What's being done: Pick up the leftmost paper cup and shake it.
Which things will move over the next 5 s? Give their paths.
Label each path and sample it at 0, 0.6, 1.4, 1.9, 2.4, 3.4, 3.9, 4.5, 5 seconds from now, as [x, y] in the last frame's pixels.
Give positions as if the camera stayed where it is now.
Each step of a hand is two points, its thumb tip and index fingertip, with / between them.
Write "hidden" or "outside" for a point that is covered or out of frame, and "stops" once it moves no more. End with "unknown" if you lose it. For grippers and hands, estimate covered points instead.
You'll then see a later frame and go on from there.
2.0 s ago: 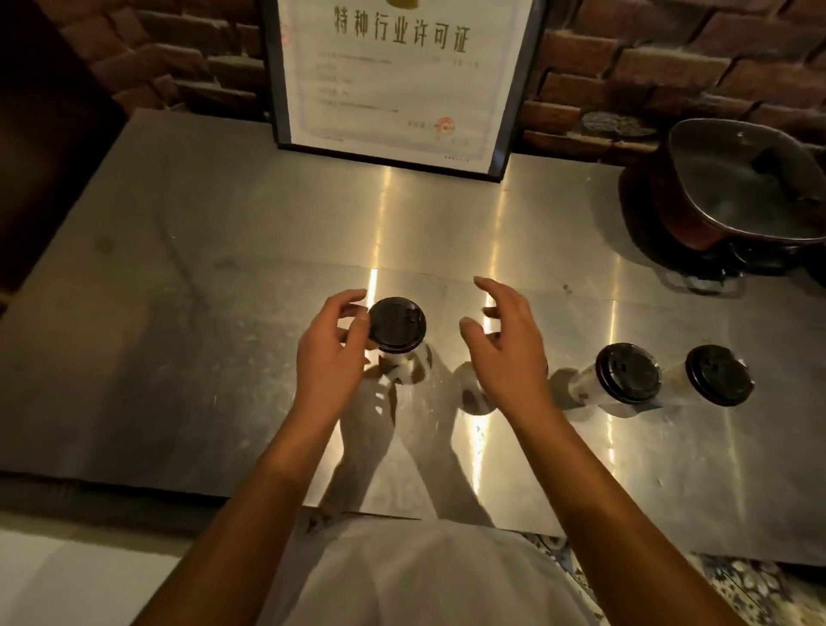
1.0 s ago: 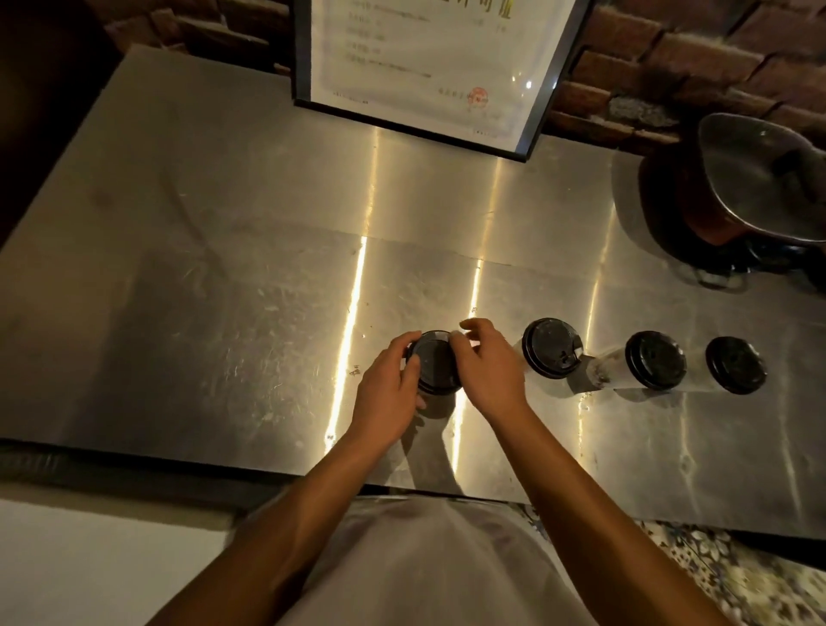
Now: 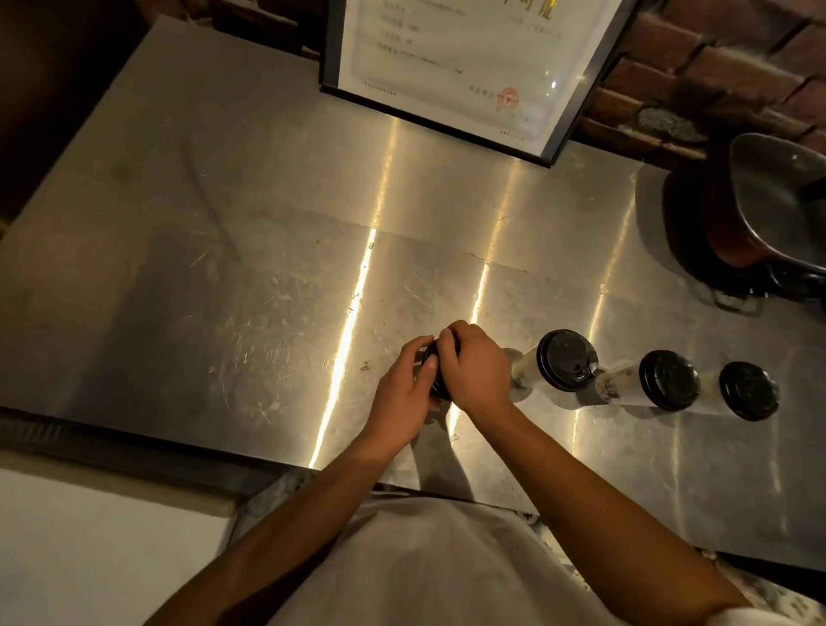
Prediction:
white paper cup with black lid: [435, 369] [490, 371] [715, 468] [763, 471] [748, 455] [689, 462] [683, 472] [678, 465] [683, 464]
left hand: [432, 352]/[439, 337] [434, 346]/[450, 341] [726, 502]/[732, 430] [761, 461]/[723, 414] [727, 461]/[759, 396] [624, 412]/[612, 409] [657, 494]/[635, 424] [665, 492]/[642, 412] [642, 476]/[634, 412]
right hand: [447, 328]/[445, 344] [522, 325]/[511, 333] [752, 415]/[670, 394] outside/[769, 401] [766, 398]/[743, 411] [763, 472]/[737, 405] [750, 441]/[683, 408] [731, 423]/[667, 404] [752, 443]/[700, 398]

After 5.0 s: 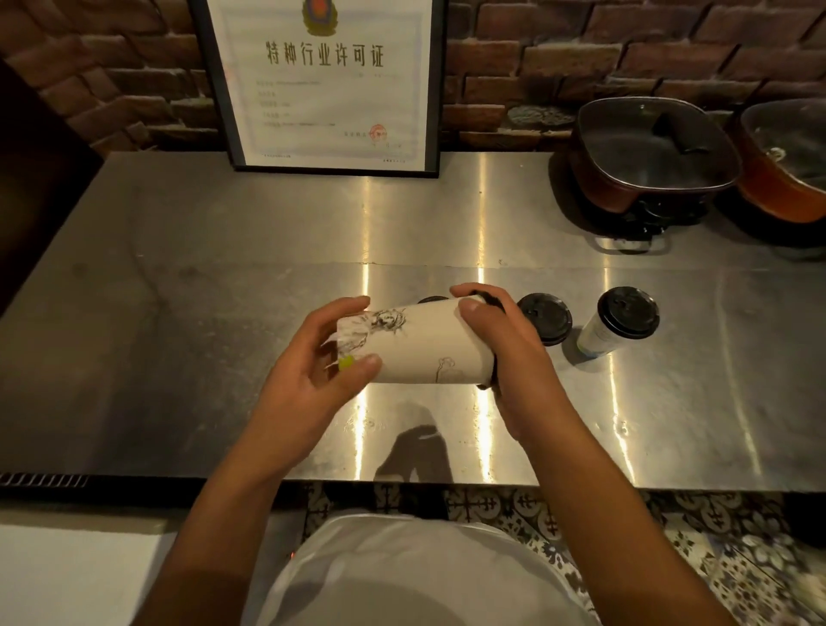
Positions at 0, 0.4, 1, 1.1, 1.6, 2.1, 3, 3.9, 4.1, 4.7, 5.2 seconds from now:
white paper cup with black lid: [417, 343] [428, 339] [418, 337] [415, 341] [407, 345] [414, 344] [412, 351] [362, 347] [334, 338] [322, 323] [322, 338]
left hand: [373, 358]/[367, 310] [350, 318]/[379, 324] [346, 301]/[373, 320] [345, 305]/[382, 334] [373, 318]/[377, 323] [389, 343]/[370, 304] [422, 395]/[397, 312] [349, 323]/[348, 282] [309, 309]/[317, 279] [293, 312]/[305, 288] [291, 324]/[296, 307]
right hand: [464, 310]/[449, 294] [452, 330]/[459, 274] [445, 323]/[445, 280] [435, 337]/[440, 283] [438, 314]/[430, 289] [451, 298]/[433, 303] [412, 312]/[419, 279] [363, 328]/[378, 289] [356, 298]/[374, 269] [336, 324]/[345, 295] [334, 329]/[343, 305]

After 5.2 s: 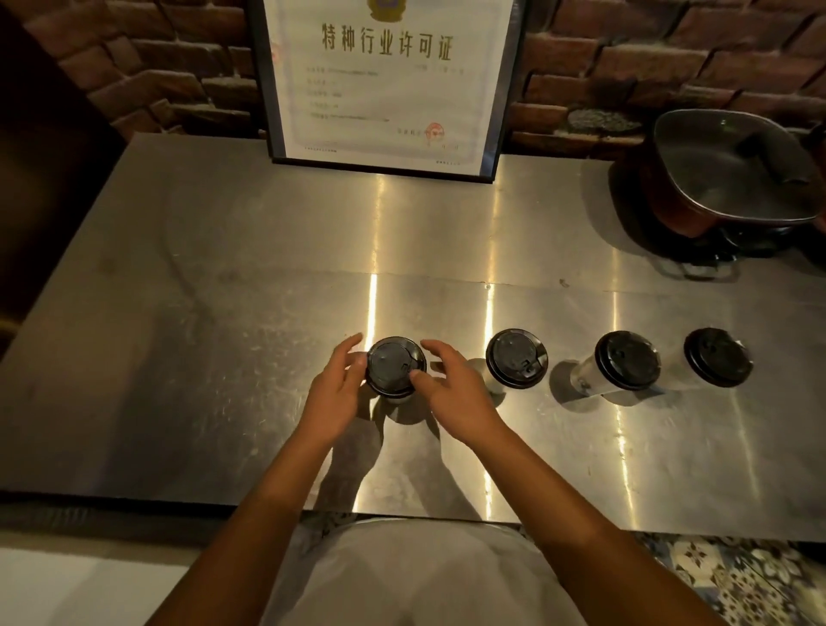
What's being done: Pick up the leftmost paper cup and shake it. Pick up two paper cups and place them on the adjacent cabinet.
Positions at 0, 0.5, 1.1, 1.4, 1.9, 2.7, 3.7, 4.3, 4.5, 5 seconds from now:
white paper cup with black lid: [396, 372] [413, 373] [411, 390] [371, 405] outside hidden hidden hidden hidden hidden
white paper cup with black lid: [512, 361] [508, 358] [512, 367] [490, 386] [358, 551] hidden hidden hidden hidden hidden
left hand: [361, 355]/[364, 333] [439, 377]/[414, 331] [435, 396]/[406, 345] [398, 416]/[363, 345] outside/[108, 542] unknown
right hand: [414, 367]/[420, 338] [476, 362]/[494, 312] [495, 379]/[511, 327] [473, 398]/[497, 334] [329, 593]/[317, 461] unknown

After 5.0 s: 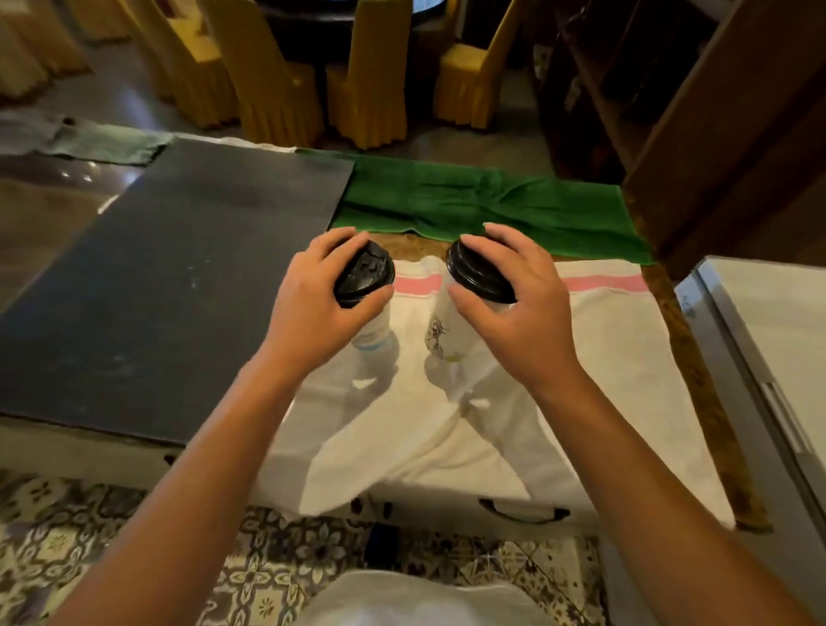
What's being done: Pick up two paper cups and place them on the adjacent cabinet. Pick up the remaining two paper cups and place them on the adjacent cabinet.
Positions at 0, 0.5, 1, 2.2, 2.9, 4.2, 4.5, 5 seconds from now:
white paper cup with black lid: [366, 292] [346, 253] [350, 254] hidden hidden hidden hidden hidden
white paper cup with black lid: [466, 297] [404, 246] [404, 253] [404, 261] stops
left hand: [387, 287]/[363, 237] [348, 234]/[328, 191] [358, 236]/[343, 190] outside unknown
right hand: [455, 281]/[469, 236] [379, 233]/[398, 197] [381, 255]/[393, 208] outside unknown

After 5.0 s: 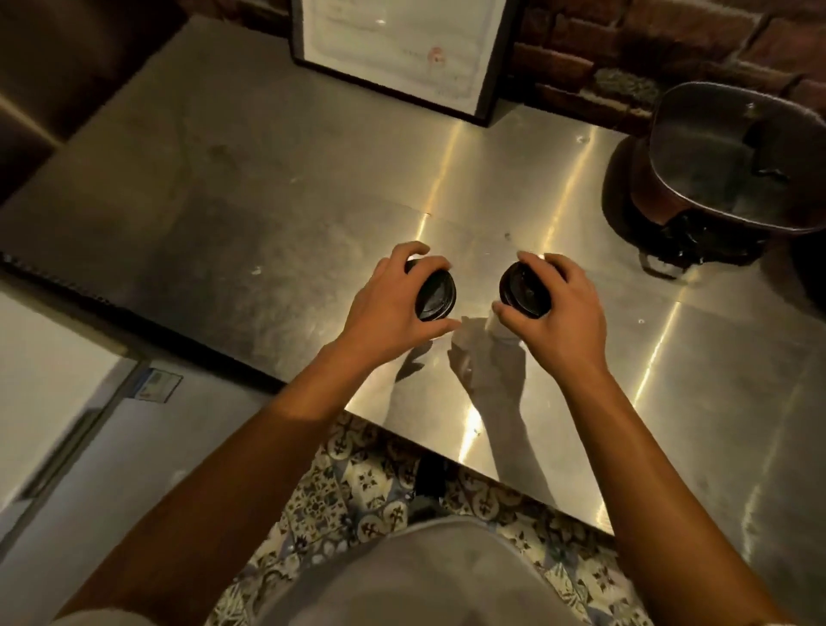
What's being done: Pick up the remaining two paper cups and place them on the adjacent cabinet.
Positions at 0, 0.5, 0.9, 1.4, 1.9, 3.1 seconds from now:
white paper cup with black lid: [431, 294] [109, 440] outside outside hidden hidden
white paper cup with black lid: [520, 298] [249, 394] outside outside hidden hidden
left hand: [460, 326]/[445, 264] [158, 464]/[120, 372] outside unknown
right hand: [496, 301]/[524, 251] [220, 411]/[218, 337] outside unknown

